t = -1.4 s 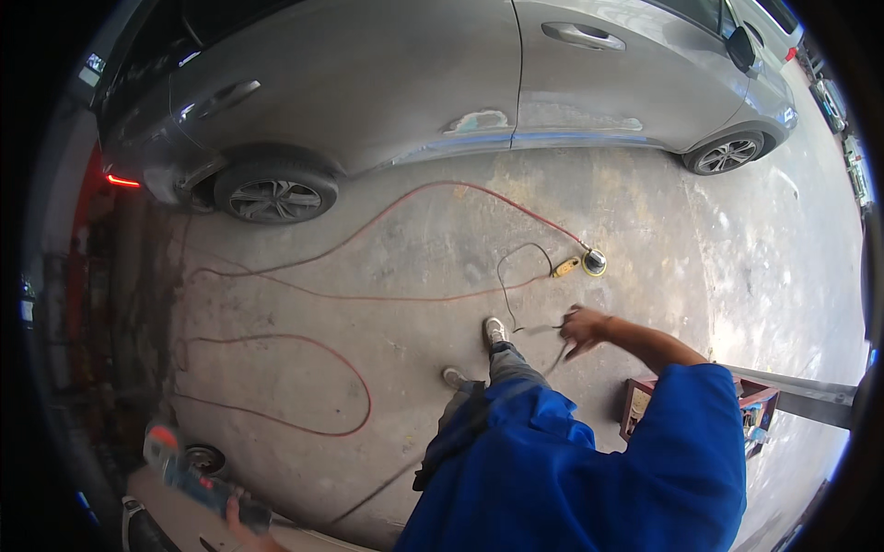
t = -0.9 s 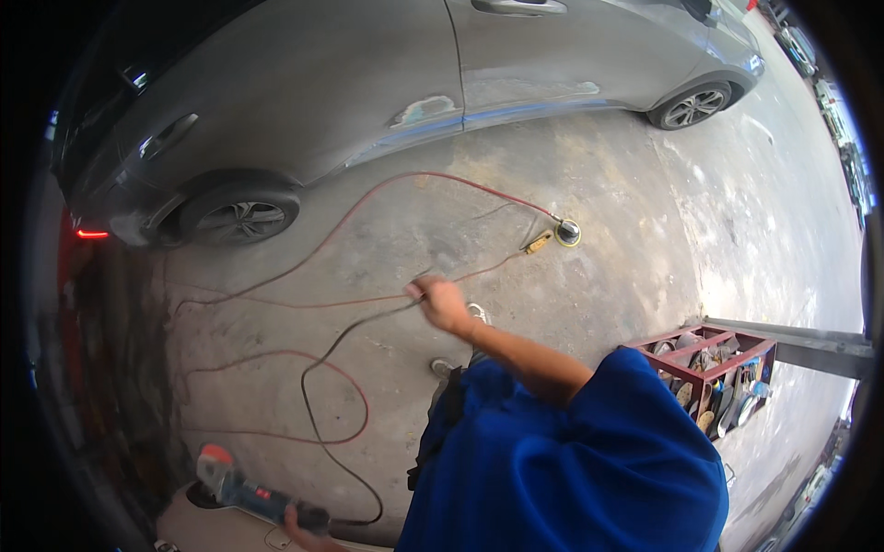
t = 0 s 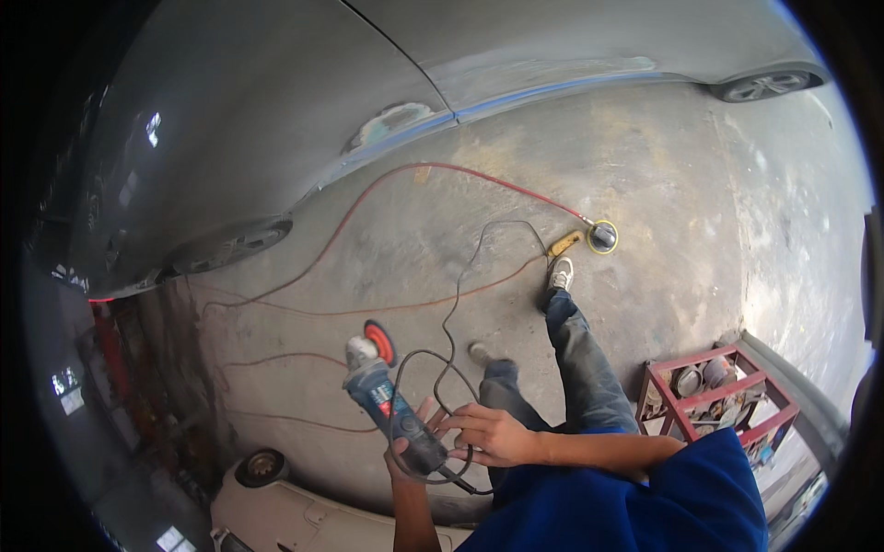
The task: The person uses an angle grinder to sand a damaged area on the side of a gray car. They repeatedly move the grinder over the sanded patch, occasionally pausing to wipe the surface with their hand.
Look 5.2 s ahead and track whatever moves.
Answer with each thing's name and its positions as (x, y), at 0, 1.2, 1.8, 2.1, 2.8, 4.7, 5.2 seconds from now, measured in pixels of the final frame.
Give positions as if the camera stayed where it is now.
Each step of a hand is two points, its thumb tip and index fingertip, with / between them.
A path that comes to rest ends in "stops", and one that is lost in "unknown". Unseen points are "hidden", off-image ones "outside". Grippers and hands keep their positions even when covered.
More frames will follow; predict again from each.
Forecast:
blue and gray angle grinder with orange disc: (387, 403) (362, 443) (416, 440) (417, 449) (444, 451) (500, 350) (500, 342)
left hand: (404, 443)/(414, 402) (385, 492)/(392, 462) (402, 471)/(414, 450) (414, 474)/(430, 456) (459, 488)/(479, 479) (519, 371)/(526, 363) (523, 362)/(527, 352)
right hand: (455, 457)/(464, 445) (534, 339)/(532, 345) (512, 282)/(507, 302) (536, 236)/(526, 244) (596, 273)/(595, 275) (563, 360)/(563, 370) (468, 90)/(421, 92)

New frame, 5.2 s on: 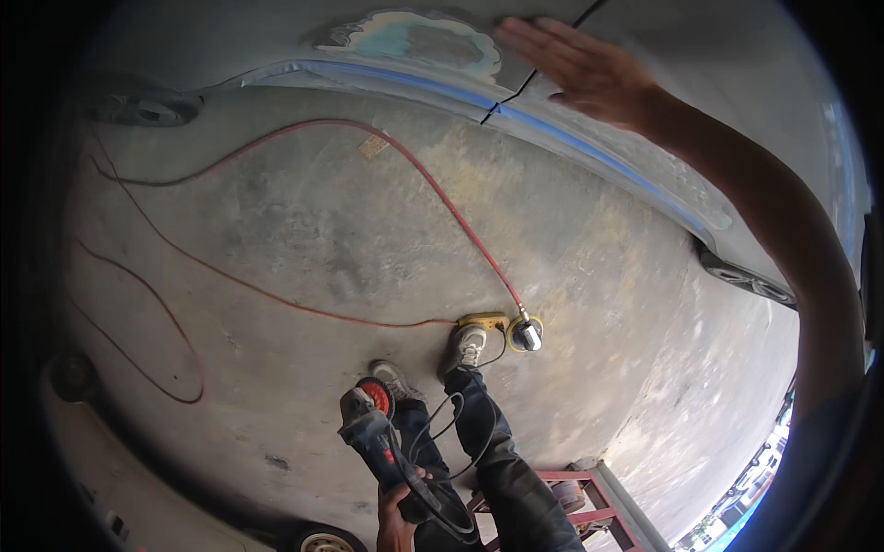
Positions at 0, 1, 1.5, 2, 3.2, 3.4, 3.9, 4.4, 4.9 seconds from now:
blue and gray angle grinder with orange disc: (377, 443) (373, 296) (342, 272) (340, 264) (339, 263) (342, 262) (332, 266) (336, 265) (339, 262)
left hand: (404, 485)/(410, 468) (384, 331)/(395, 314) (347, 290)/(359, 278) (342, 278)/(352, 267) (339, 272)/(351, 260) stops
right hand: (555, 99)/(505, 48) (495, 84)/(446, 36) (535, 120)/(507, 61) (566, 83)/(600, 23) (447, 79)/(423, 16) (476, 97)/(458, 33) (504, 94)/(507, 25) (491, 109)/(478, 50) (489, 107)/(477, 46)

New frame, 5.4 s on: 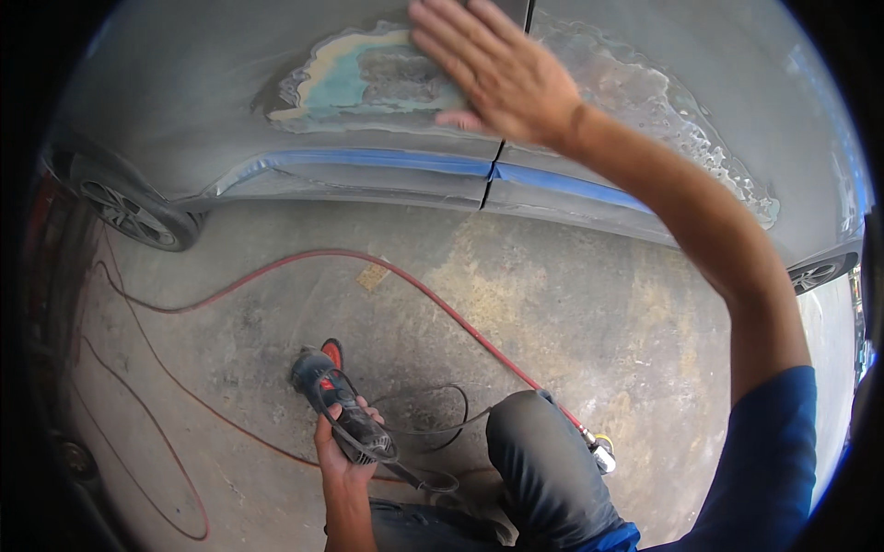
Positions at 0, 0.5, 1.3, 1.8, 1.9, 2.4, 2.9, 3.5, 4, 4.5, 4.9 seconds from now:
blue and gray angle grinder with orange disc: (334, 400) (332, 398) (321, 402) (315, 402) (314, 404) (315, 415) (318, 413) (349, 408) (331, 414) (365, 353) (396, 319)
left hand: (332, 406)/(352, 397) (330, 407)/(352, 398) (321, 412)/(337, 400) (313, 411)/(334, 397) (313, 412)/(334, 400) (313, 423)/(333, 412) (316, 420)/(336, 410) (350, 419)/(371, 412) (343, 450)/(355, 432) (368, 407)/(398, 404) (389, 349)/(404, 364)
right hand: (443, 125)/(413, 35) (480, 42)/outside (369, 50)/outside (302, 58)/outside (283, 96)/(246, 27) (473, 166)/(430, 108) (537, 184)/(512, 123) (607, 192)/(606, 146) (635, 211)/(647, 173) (629, 249)/(645, 207) (628, 358)/(638, 347)

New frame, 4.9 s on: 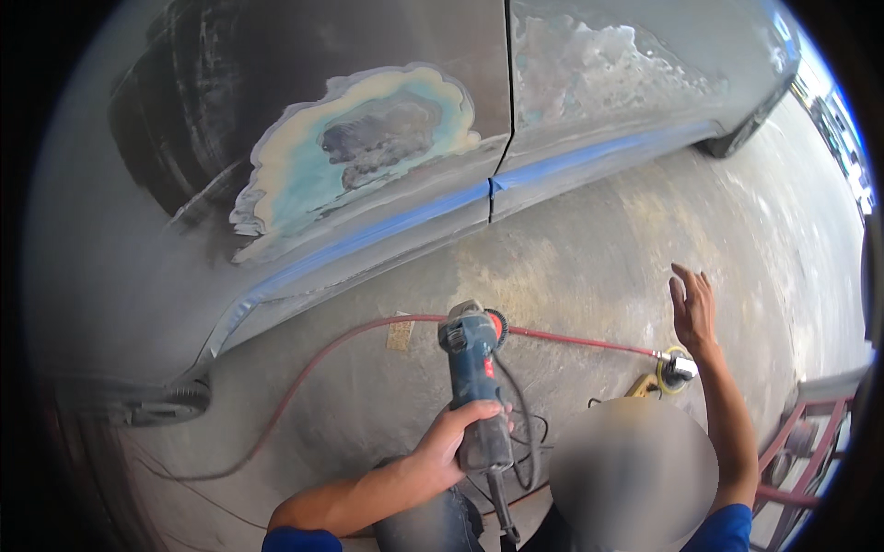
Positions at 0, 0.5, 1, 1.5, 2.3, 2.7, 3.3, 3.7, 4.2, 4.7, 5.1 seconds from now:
blue and gray angle grinder with orange disc: (475, 375) (476, 347) (470, 328) (483, 331) (504, 343) (558, 339) (542, 372) (541, 381) (541, 378) stops
left hand: (491, 408)/(504, 408) (471, 383)/(478, 377) (463, 363)/(470, 351) (479, 375)/(485, 352) (491, 385)/(496, 352) (544, 402)/(542, 363) (545, 453)/(510, 416) (552, 457)/(516, 425) (553, 453)/(515, 424) (543, 444)/(506, 417) (553, 447)/(513, 418)
right hand: (673, 283)/(675, 268) (711, 353)/(709, 348) (691, 405)/(687, 414) (653, 389)/(657, 396) (669, 395)/(666, 400) (597, 369)/(576, 371) (566, 388)/(529, 390) (566, 392)/(531, 403) (567, 393)/(530, 397) stops

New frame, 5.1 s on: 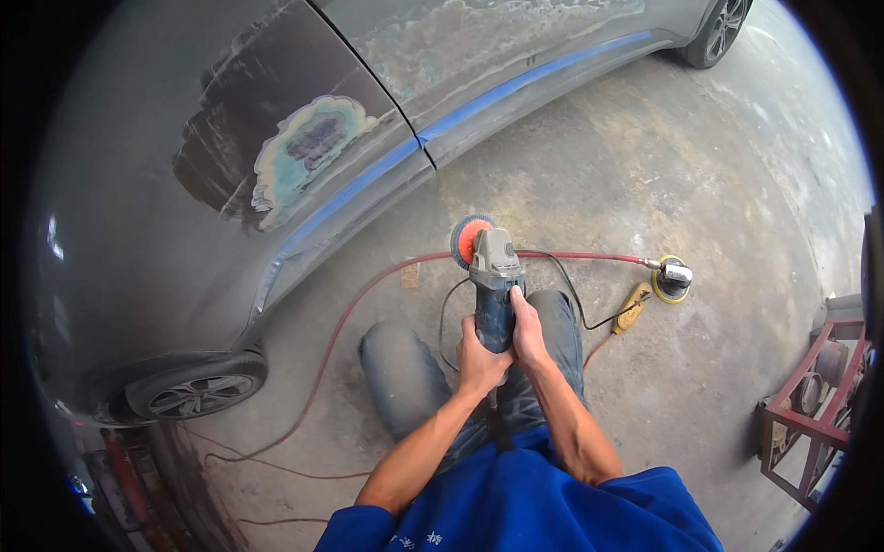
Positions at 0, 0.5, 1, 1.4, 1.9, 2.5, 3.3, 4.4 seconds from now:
blue and gray angle grinder with orange disc: (493, 277) (489, 282) (471, 268) (367, 200) (368, 180) (368, 186) (380, 182) (340, 218)
left hand: (520, 342)/(484, 319) (520, 346)/(484, 327) (495, 338)/(456, 311) (412, 276)/(369, 255) (396, 257)/(357, 234) (399, 255)/(361, 234) (406, 255)/(371, 235) (383, 274)/(354, 255)
right hand: (515, 286)/(489, 297) (508, 290)/(486, 300) (451, 308)/(459, 296) (359, 249)/(373, 224) (351, 225)/(361, 207) (354, 230)/(367, 204) (363, 228)/(377, 196) (341, 257)/(353, 220)

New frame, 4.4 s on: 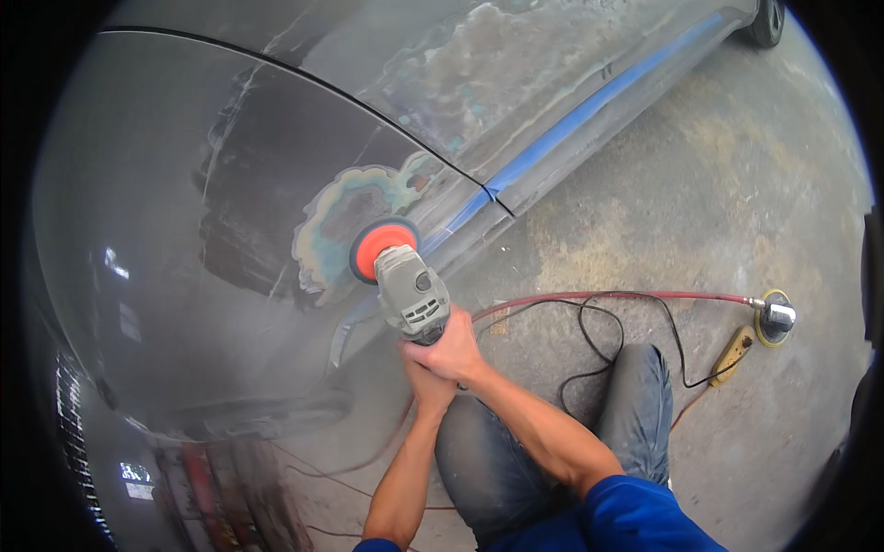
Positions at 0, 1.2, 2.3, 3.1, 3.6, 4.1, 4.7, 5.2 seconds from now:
blue and gray angle grinder with orange disc: (407, 286) (433, 255) (417, 251) (444, 228) (452, 204) (462, 224) (482, 228) (444, 206)
left hand: (461, 342)/(428, 321) (479, 329)/(444, 306) (494, 314)/(462, 289) (511, 300)/(471, 275) (517, 298)/(470, 271) (525, 306)/(475, 277) (532, 308)/(486, 280) (516, 295)/(473, 270)
right hand: (409, 335)/(422, 289) (419, 314)/(439, 271) (419, 308)/(438, 254) (436, 290)/(458, 236) (444, 281)/(465, 227) (454, 289)/(473, 238) (467, 290)/(488, 241) (443, 277)/(465, 221)

